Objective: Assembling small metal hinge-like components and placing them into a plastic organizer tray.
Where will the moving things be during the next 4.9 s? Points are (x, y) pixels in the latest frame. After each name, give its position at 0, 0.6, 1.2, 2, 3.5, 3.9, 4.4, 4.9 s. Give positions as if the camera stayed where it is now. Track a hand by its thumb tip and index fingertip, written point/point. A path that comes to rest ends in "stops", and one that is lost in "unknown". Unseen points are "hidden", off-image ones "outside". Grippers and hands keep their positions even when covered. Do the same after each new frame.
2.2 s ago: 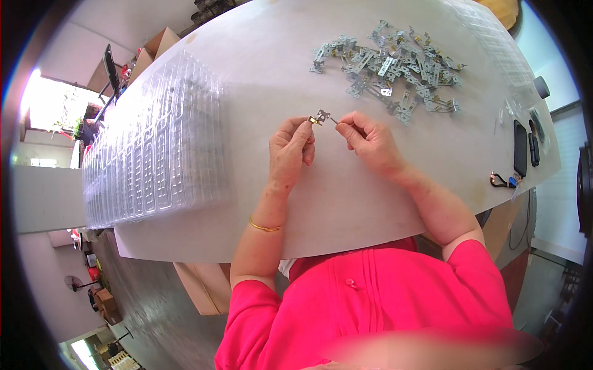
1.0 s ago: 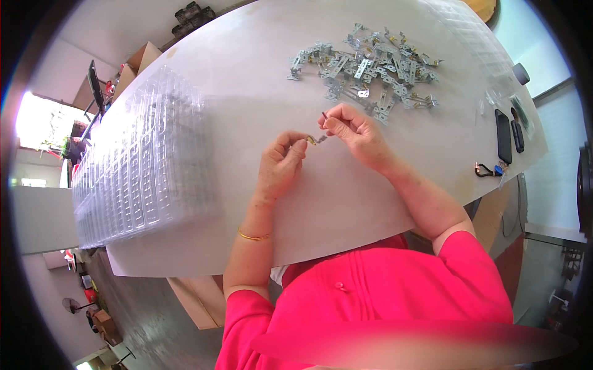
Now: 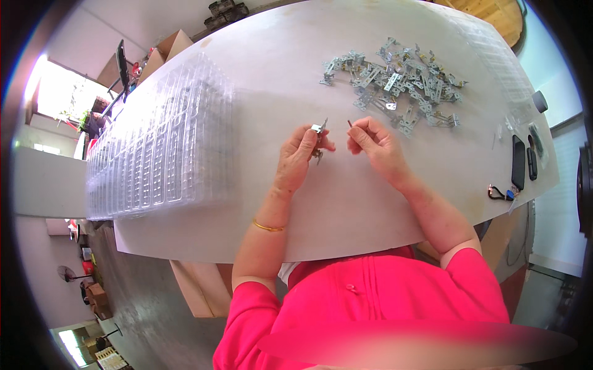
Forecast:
thin metal pin tool: (350, 124) (338, 139) (342, 136) (340, 139) (355, 121) (349, 127) (336, 146) (338, 139)
small metal hinge bracket: (319, 139) (326, 139) (341, 148) (330, 143) (343, 137) (329, 126) (336, 135) (318, 125)
left hand: (308, 130)/(324, 130) (322, 137)/(330, 147) (338, 149)/(335, 148) (321, 139)/(330, 150) (326, 147)/(326, 131) (324, 144)/(325, 128) (334, 150)/(330, 127) (318, 140)/(314, 125)
right hand: (353, 130)/(350, 134) (344, 144)/(344, 147) (348, 141)/(347, 136) (346, 145)/(344, 145) (357, 129)/(352, 129) (355, 133)/(353, 133) (345, 149)/(343, 146) (347, 146)/(345, 144)

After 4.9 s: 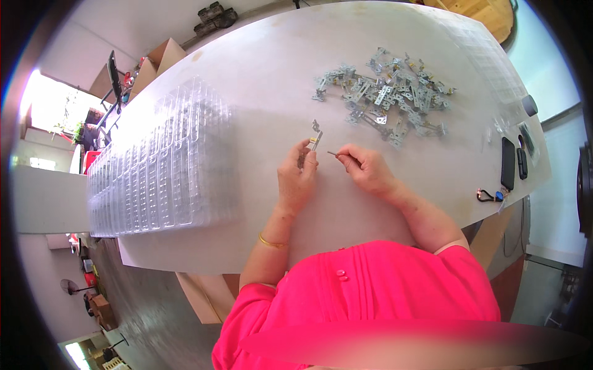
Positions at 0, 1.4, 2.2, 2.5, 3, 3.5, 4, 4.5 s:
thin metal pin tool: (333, 154) (330, 152) (342, 140) stops
small metal hinge bracket: (314, 141) (306, 145) (210, 152) (100, 196) (117, 197) stops
left hand: (314, 155)/(310, 140) (303, 155)/(293, 152) (207, 180)/(198, 177) (101, 206)/(102, 207) (118, 201)/(117, 204) stops
right hand: (342, 160)/(339, 157) (339, 158)/(339, 155) (349, 145)/(347, 147) stops

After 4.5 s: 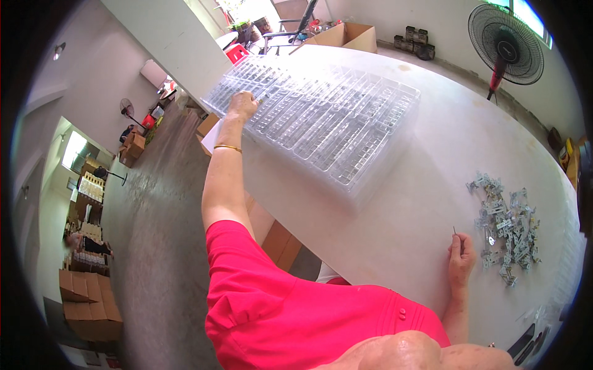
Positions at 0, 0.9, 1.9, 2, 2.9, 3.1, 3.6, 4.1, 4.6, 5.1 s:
thin metal pin tool: (455, 230) (425, 242) (410, 248) (409, 248) (456, 217) (446, 213) (441, 210) (445, 220) (442, 213) (441, 215)
small metal hinge bracket: hidden hidden (469, 220) (450, 213) (433, 210) (436, 210) (435, 210) (439, 223) (432, 204) (434, 212)
left hand: (258, 103)/(253, 101) (467, 212)/(473, 209) (460, 221)/(464, 216) (442, 214)/(445, 208) (436, 205)/(437, 210) (436, 205)/(436, 210) (432, 207)/(433, 206) (438, 224)/(438, 221) (430, 199)/(433, 204) (433, 211)/(436, 212)
right hand: (455, 237)/(453, 237) (431, 250)/(432, 247) (415, 255)/(416, 252) (414, 256)/(415, 252) (459, 225)/(458, 227) (448, 220)/(447, 221) (444, 216)/(446, 211) (446, 223)/(447, 221) stops

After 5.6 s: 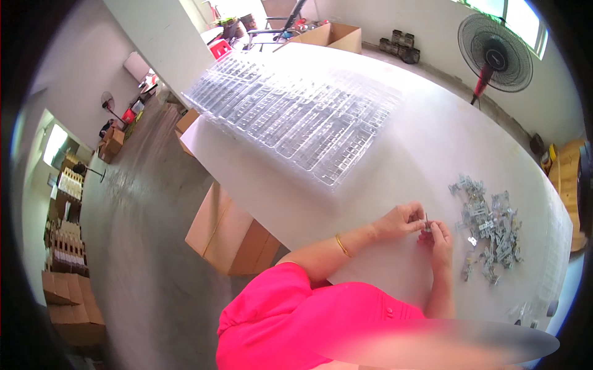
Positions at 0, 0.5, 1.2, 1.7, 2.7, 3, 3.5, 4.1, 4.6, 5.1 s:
small metal hinge bracket: (426, 228) (429, 221) (427, 211) (413, 204) (421, 218) (416, 216) (416, 207) (417, 216) (412, 223) (412, 225)
left hand: (422, 225)/(420, 222) (423, 217)/(419, 216) (414, 204)/(424, 190) (411, 197)/(420, 195) (416, 214)/(416, 211) (416, 219)/(418, 213) (412, 200)/(415, 207) (414, 212)/(415, 212) (415, 230)/(419, 219) (417, 229)/(420, 214)
right hand: (432, 224)/(428, 223) (434, 225)/(434, 225) (442, 219)/(439, 217) (429, 222)/(426, 221) stops

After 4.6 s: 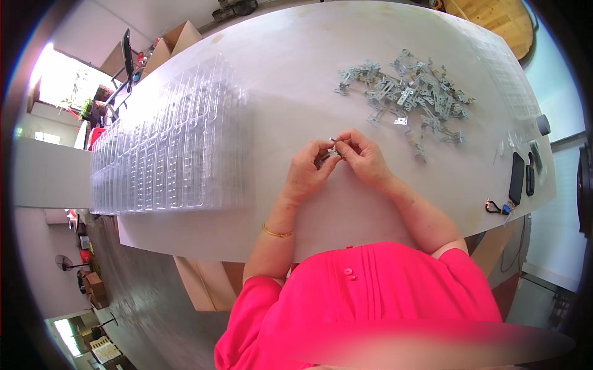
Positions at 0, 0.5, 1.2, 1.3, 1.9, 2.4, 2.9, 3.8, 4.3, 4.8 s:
thin metal pin tool: (333, 141) (335, 137) (338, 131) (336, 133) (330, 141) (329, 144) (331, 137) (346, 128) (344, 126) (350, 131)
small metal hinge bracket: (327, 154) (327, 156) (327, 130) (328, 129) (329, 136) (317, 139) (306, 138) (315, 139) (113, 151) (119, 134)
left hand: (335, 158)/(331, 145) (336, 156)/(327, 141) (324, 147)/(319, 126) (324, 147)/(317, 125) (323, 148)/(321, 129) (318, 149)/(313, 136) (311, 143)/(304, 136) (311, 151)/(307, 137) (115, 159)/(109, 156) (118, 137)/(114, 135)
right hand: (339, 146)/(336, 144) (339, 142)/(337, 141) (345, 137)/(345, 135) (344, 140)/(346, 138) (337, 146)/(338, 145) (337, 147)/(340, 147) (339, 141)/(339, 143) (351, 131)/(350, 137) (351, 127)/(350, 133) (356, 132)/(355, 138)

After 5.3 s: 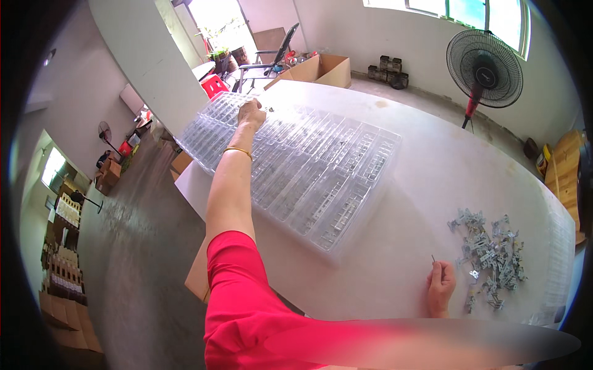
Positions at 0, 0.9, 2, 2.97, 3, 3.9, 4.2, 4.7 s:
thin metal pin tool: (434, 259) (415, 256) hidden (381, 304) (387, 301) (422, 241) (420, 241) (417, 245)
small metal hinge bracket: (470, 299) (470, 299) (459, 297) (423, 261) (424, 261) (414, 240) (408, 242) (410, 247)
left hand: (261, 113)/(258, 106) (280, 106)/(280, 95) (453, 282)/(456, 287) (416, 264)/(415, 250) (420, 265)/(419, 251) (411, 236)/(411, 239) (411, 239)/(410, 238) (413, 249)/(411, 243)
right hand: (437, 263)/(433, 267) (420, 263)/(420, 263) (370, 292)/(369, 278) (389, 302)/(385, 305) (395, 301)/(390, 305) (424, 246)/(420, 249) (422, 248)/(419, 250) (418, 250)/(418, 249)

